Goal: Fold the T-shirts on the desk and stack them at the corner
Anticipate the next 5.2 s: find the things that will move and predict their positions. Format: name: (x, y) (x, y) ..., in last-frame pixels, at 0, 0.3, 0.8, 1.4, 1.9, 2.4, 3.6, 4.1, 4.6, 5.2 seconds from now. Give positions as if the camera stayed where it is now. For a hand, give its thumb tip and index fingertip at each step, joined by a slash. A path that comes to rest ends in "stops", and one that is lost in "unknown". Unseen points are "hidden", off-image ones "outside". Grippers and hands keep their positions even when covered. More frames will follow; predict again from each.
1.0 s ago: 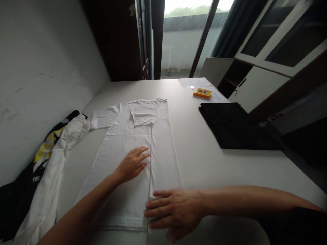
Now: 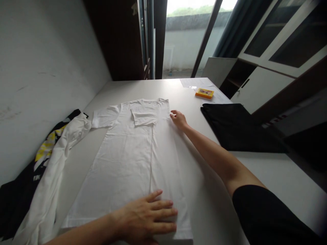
white T-shirt: (137, 151) (137, 151) (139, 145) (151, 148) (151, 150) (151, 150) (147, 150) (147, 152) (144, 151) (154, 151)
left hand: outside/(175, 225) (177, 229)/(188, 209) (189, 213)/(193, 214) (207, 208)/(211, 202) (136, 190)/(144, 173) (105, 176)/(102, 180) (106, 187)/(109, 178) (111, 187)/(115, 177) (109, 187)/(115, 179) (141, 189)/(148, 186)
right hand: (171, 115)/(171, 112) (165, 109)/(165, 107) (164, 105)/(163, 102) (174, 102)/(173, 100) (160, 115)/(159, 111) (103, 126)/(105, 121) (123, 101)/(122, 101) (119, 113)/(124, 110) (115, 112)/(114, 108) (148, 91)/(147, 86)

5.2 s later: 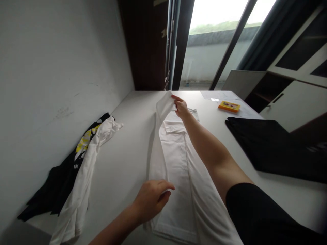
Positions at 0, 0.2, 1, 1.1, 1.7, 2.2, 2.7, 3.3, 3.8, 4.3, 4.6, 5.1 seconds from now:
white T-shirt: (179, 160) (187, 160) (191, 162) (190, 160) (190, 160) (188, 159) (187, 156) stops
left hand: (168, 195)/(175, 194) (186, 210)/(193, 211) (197, 220)/(206, 223) (197, 218)/(205, 221) (205, 223)/(208, 212) (209, 232)/(214, 208) (208, 239)/(215, 213) (203, 222)/(214, 211) (209, 241)/(222, 240) outside (183, 188)/(189, 189) (170, 173)/(171, 160)
right hand: (174, 101)/(172, 97) (193, 114)/(193, 110) (202, 119)/(202, 114) (202, 121)/(202, 116) (202, 118)/(203, 115) (182, 115)/(182, 112) (180, 119)/(182, 114) (164, 116)/(165, 111) (165, 140)/(162, 132) (169, 191)/(157, 172) (172, 208)/(159, 187) (182, 181)/(173, 169)

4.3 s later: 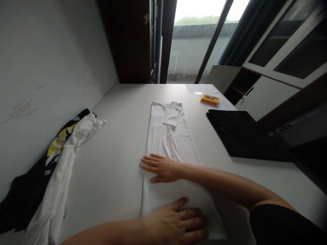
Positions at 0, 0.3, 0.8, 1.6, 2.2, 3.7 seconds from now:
left hand: outside/(205, 240) (163, 182)/(169, 181) (154, 167)/(156, 154) (153, 168)/(155, 154) (172, 193)/(179, 179) (128, 226)/(145, 220)
right hand: (152, 185)/(141, 168) (156, 201)/(143, 183) (165, 174)/(156, 163) (166, 145)/(165, 134) (182, 139)/(183, 130) (221, 230)/(207, 218)

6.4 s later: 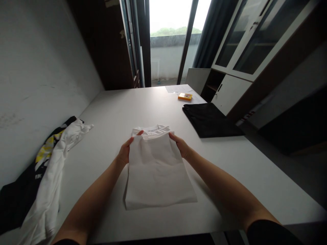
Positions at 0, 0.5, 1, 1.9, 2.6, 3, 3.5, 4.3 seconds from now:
white T-shirt: (157, 170) (157, 169) (156, 155) stops
left hand: (134, 137)/(141, 132) (134, 136)/(141, 131) (139, 123)/(141, 126) (154, 140)/(153, 132) (148, 138)/(146, 131) (179, 195)/(184, 173) (186, 201)/(192, 176) (152, 197)/(161, 177)
right hand: (168, 134)/(161, 140) (168, 132)/(159, 138) (166, 118)/(164, 125) (157, 136)/(155, 129) (167, 133)/(167, 126) (169, 133)/(168, 127) (170, 133)/(168, 128) (162, 139)/(162, 131)

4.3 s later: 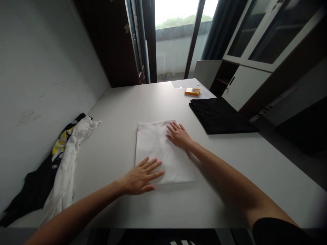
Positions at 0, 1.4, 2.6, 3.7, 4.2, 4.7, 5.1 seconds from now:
white T-shirt: (161, 151) (161, 151) (164, 157) (240, 113) (225, 111) (225, 113) (225, 114)
left hand: (156, 189)/(165, 171) (144, 143)/(141, 133) (158, 151)/(162, 149) (162, 151)/(166, 152) stops
right hand: (167, 135)/(167, 126) (171, 132)/(170, 129) (158, 134)/(162, 136) (236, 89)/(234, 92) (219, 93)/(220, 96) unknown

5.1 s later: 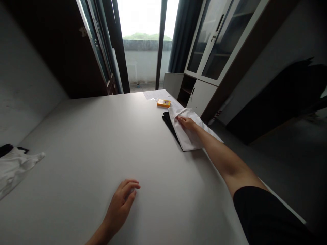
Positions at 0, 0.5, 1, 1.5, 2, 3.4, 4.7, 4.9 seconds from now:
white T-shirt: (14, 168) (14, 168) (14, 168) (14, 168) (14, 168) (14, 168) (119, 174) (126, 171)
left hand: (134, 191)/(140, 190) (135, 191)/(140, 192) (135, 192)/(140, 193) (136, 191)/(141, 192) (136, 191)/(141, 191) (109, 176)/(113, 173) (146, 188)/(149, 181) (121, 175)/(121, 168)
right hand: (179, 119)/(177, 118) (173, 127)/(170, 123) (168, 119)/(171, 118) (168, 117)/(168, 117) (173, 119)/(175, 115) (190, 146)/(194, 138) (142, 154)/(143, 149) (142, 155)/(144, 150)

